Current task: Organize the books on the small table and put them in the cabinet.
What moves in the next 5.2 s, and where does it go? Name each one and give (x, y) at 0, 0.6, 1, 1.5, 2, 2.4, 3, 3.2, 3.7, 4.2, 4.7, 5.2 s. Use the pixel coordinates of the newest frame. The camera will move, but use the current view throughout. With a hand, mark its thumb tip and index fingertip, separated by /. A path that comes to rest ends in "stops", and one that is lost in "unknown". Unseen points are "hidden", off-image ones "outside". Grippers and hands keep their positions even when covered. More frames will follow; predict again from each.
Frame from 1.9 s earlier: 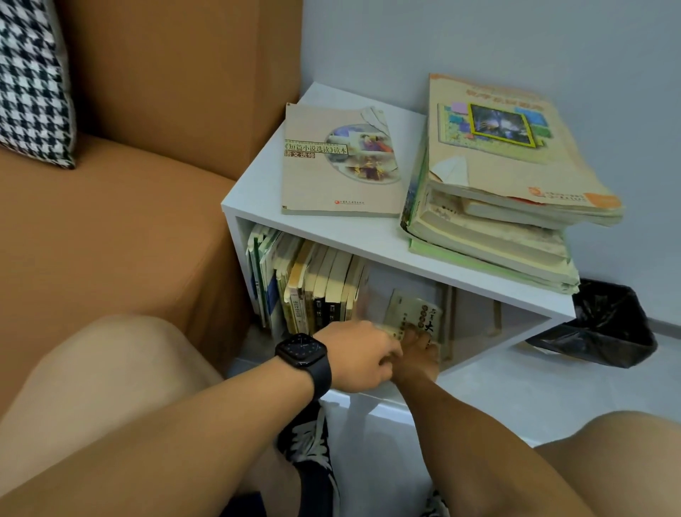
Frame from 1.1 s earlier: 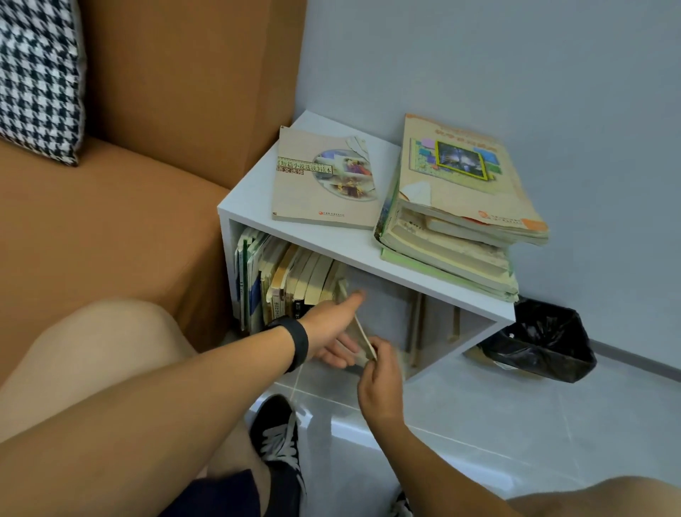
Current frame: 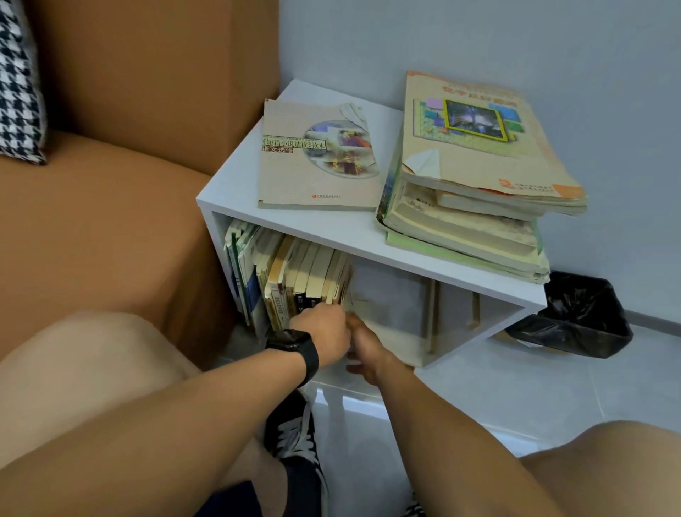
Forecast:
thin pale green booklet: (346, 293) (348, 273) (346, 278) (348, 275) (359, 282) (369, 288) (388, 300) stops
orange chemistry textbook: (481, 139) (481, 139) (481, 139) (481, 139) (481, 139) (481, 139) (481, 139) (487, 136) (403, 124) (331, 170) (310, 175) (319, 174)
bunch of pale green booklets: hidden hidden hidden hidden hidden hidden hidden hidden (495, 54) (495, 54) (493, 108) (549, 88)
left hand: (342, 325)/(334, 328) (368, 306)/(368, 296) (344, 326)/(341, 301) (346, 319)/(348, 291) (359, 303)/(358, 286) (368, 296)/(390, 279) (349, 229)/(374, 219) (336, 214)/(360, 210) (282, 108)/(328, 126) (278, 191)/(296, 153) (255, 177)/(263, 154) (277, 182)/(278, 137)
right hand: (347, 312)/(338, 321) (338, 322)/(322, 314) (354, 297)/(344, 295) (352, 296)/(340, 300) (369, 311)/(361, 319) (364, 300)/(353, 310) (410, 184)/(452, 120) (406, 168)/(431, 124) (328, 162)/(311, 127) (424, 151)/(437, 131) (463, 159)/(515, 173) (505, 168)/(527, 182)

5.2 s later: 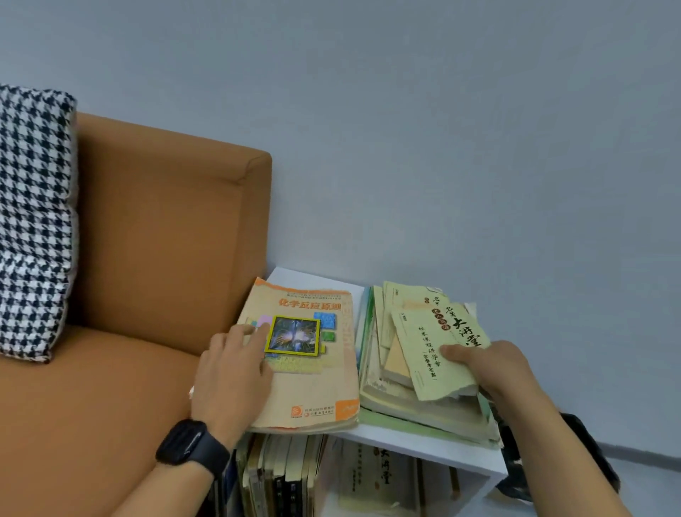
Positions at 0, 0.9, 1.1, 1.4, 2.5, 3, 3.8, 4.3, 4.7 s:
orange chemistry textbook: (298, 354) (269, 401) stops
bunch of pale green booklets: (438, 343) (281, 350) (289, 354) (292, 357) (241, 350) (229, 348) (317, 371) (323, 363) (295, 372)
tan paperback with calligraphy title: (397, 362) (263, 300) (270, 304) (269, 311) (316, 363) (284, 358) (260, 364) (274, 359) (283, 326)
left hand: (262, 368)/(265, 331) (297, 364)/(290, 337) (300, 365)/(294, 339) (300, 369)/(295, 342) (213, 331)/(230, 327) (230, 338)/(251, 339) (331, 373)/(300, 316) (259, 341)/(253, 325) (263, 349)/(263, 370)
right hand: (441, 351)/(460, 360) (400, 337)/(450, 327) (363, 344)/(409, 306) (381, 349)/(401, 343) (331, 337)/(333, 327) (347, 328)/(346, 351) (341, 353)/(355, 351) (368, 347)/(361, 340) (350, 343)/(341, 346)

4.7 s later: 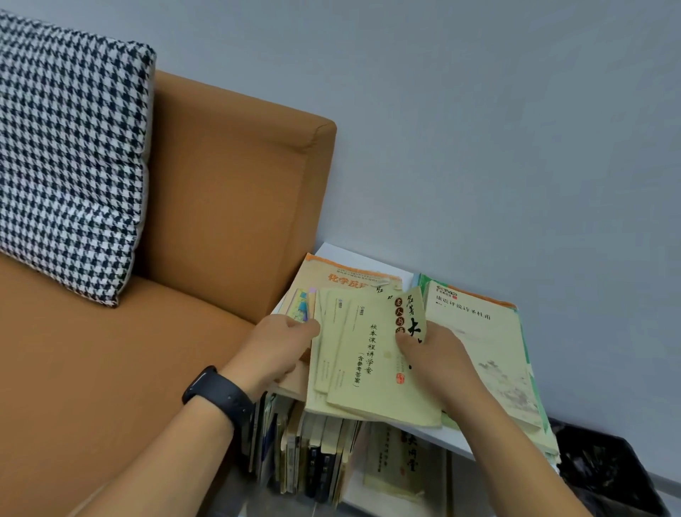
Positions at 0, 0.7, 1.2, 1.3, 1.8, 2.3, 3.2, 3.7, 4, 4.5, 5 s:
bunch of pale green booklets: (370, 354) (369, 284) (354, 310) (352, 310) (345, 313) (342, 315) (419, 340) (440, 335) (475, 306) (375, 346) (344, 375)
tan paperback with calligraphy title: (339, 303) (367, 238) (341, 250) (336, 252) (309, 265) (265, 266) (272, 304) (331, 343) (346, 337) (315, 346) (304, 319)
left hand: (315, 324)/(312, 344) (358, 318)/(334, 276) (356, 311)/(326, 274) (348, 298)/(322, 269) (317, 280)/(331, 275) (293, 267)/(299, 264) (211, 257)/(238, 276) (291, 307)/(262, 296) (380, 373)/(354, 319) (291, 346)/(298, 336) (291, 338)/(285, 327)
right hand: (403, 329)/(393, 331) (378, 301)/(391, 281) (366, 304)/(376, 284) (369, 302)/(382, 279) (355, 317)/(378, 292) (358, 314)/(375, 307) (446, 322)/(454, 313) (468, 315)/(471, 306) (494, 303)/(503, 295) (394, 321)/(396, 313) (349, 359)/(378, 323)

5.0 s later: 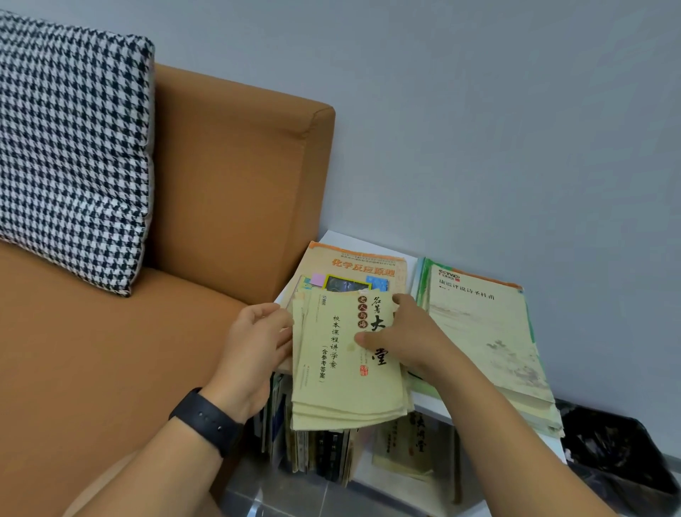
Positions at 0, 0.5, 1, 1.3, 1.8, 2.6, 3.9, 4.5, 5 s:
thin pale green booklet: (404, 446) (404, 446) (404, 446) (404, 446) (404, 446) (404, 446) (426, 466) outside (429, 468)
bunch of pale green booklets: (347, 354) (343, 323) (349, 289) (339, 291) (357, 381) outside outside outside (412, 471)
tan paperback with calligraphy title: (306, 300) (293, 271) (352, 250) (341, 246) hidden hidden hidden hidden hidden
left hand: (294, 319)/(289, 309) (328, 305)/(330, 296) (344, 295)/(330, 260) (336, 304)/(319, 270) (334, 344)/(345, 314) outside outside/(359, 513) outside/(388, 506) (424, 465)/(408, 455)
right hand: (352, 339)/(381, 305) (363, 306)/(361, 287) (342, 292)/(368, 261) (334, 301)/(365, 269) (372, 368)/(381, 330) outside (424, 485)/(427, 456) outside/(396, 512) (413, 478)/(407, 480)

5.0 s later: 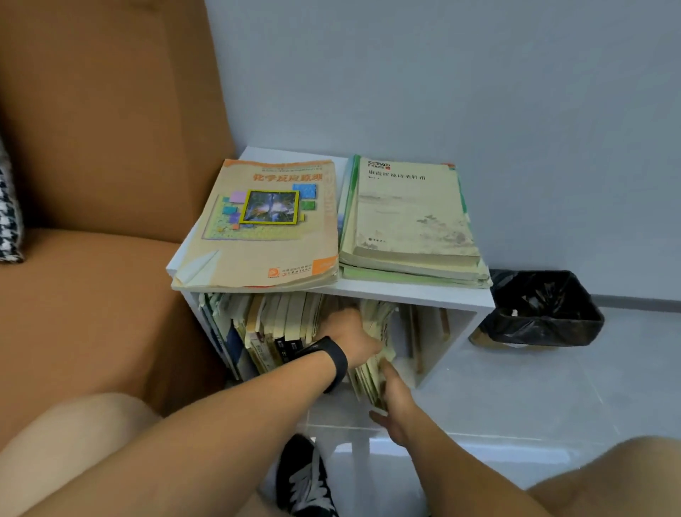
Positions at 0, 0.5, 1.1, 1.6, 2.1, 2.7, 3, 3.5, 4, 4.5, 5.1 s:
thin pale green booklet: (383, 346) hidden hidden hidden hidden (377, 328) stops
orange chemistry textbook: (266, 222) (266, 222) (266, 222) (266, 222) (266, 222) (260, 219) (249, 209) stops
bunch of pale green booklets: (369, 354) (337, 357) (336, 356) (347, 354) (339, 348) (322, 337) stops
pair of cream paperbacks: (413, 211) (413, 211) (413, 211) (413, 211) (413, 211) (413, 211) (413, 211) (408, 211) (417, 230) (384, 152) (387, 162)
left hand: (377, 345)/(363, 340) (349, 315)/(341, 315) (346, 325)/(346, 322) (356, 332)/(354, 330) (342, 342)/(358, 342) (336, 281)/(342, 254) (308, 253)/(310, 256) (355, 221)/(336, 246) (396, 228)/(379, 257) (368, 205)/(351, 156) (386, 119)/(357, 100)
right hand: (373, 360)/(370, 363) (348, 328)/(344, 333) (344, 335)/(340, 335) (361, 332)/(352, 336) (338, 352)/(349, 366) (351, 247)/(363, 208) (363, 259)/(381, 199) (437, 205)/(451, 198) (446, 227)/(470, 241) (415, 179)/(438, 173) (420, 153)/(434, 144)

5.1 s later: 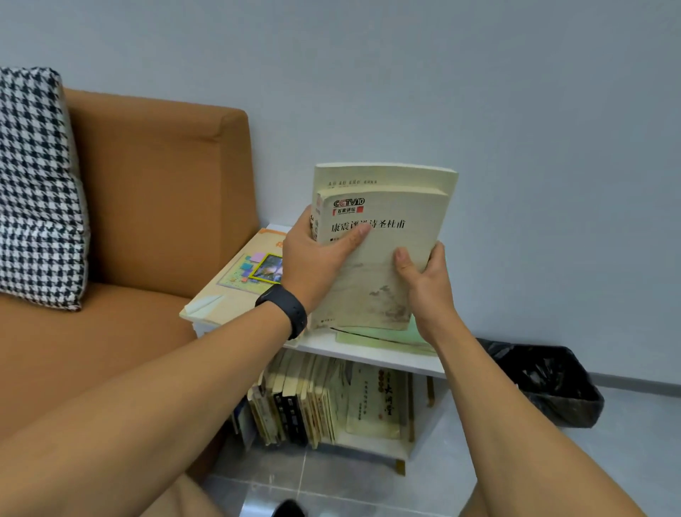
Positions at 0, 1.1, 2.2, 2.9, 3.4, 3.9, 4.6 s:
bunch of pale green booklets: (321, 403) (321, 403) (322, 424) (319, 426) (333, 425) (355, 432) hidden
pair of cream paperbacks: (375, 250) (324, 479) (282, 514) (282, 515) (282, 516) (272, 462) (293, 408)
bunch of black-spined and cream books: (289, 397) (289, 397) (296, 393) (298, 396) (311, 394) (327, 407) (334, 412)
left hand: (365, 229)/(346, 214) (297, 472)/(299, 462) (278, 485)/(267, 469) (276, 488)/(266, 469) (274, 492)/(264, 469) (270, 436)/(261, 434) (304, 365)/(302, 363)
right hand: (395, 250)/(409, 241) (325, 453)/(330, 430) (277, 358)/(315, 361) (277, 362)/(302, 371) (294, 376)/(326, 378) (321, 369)/(353, 365) (323, 368)/(334, 364)

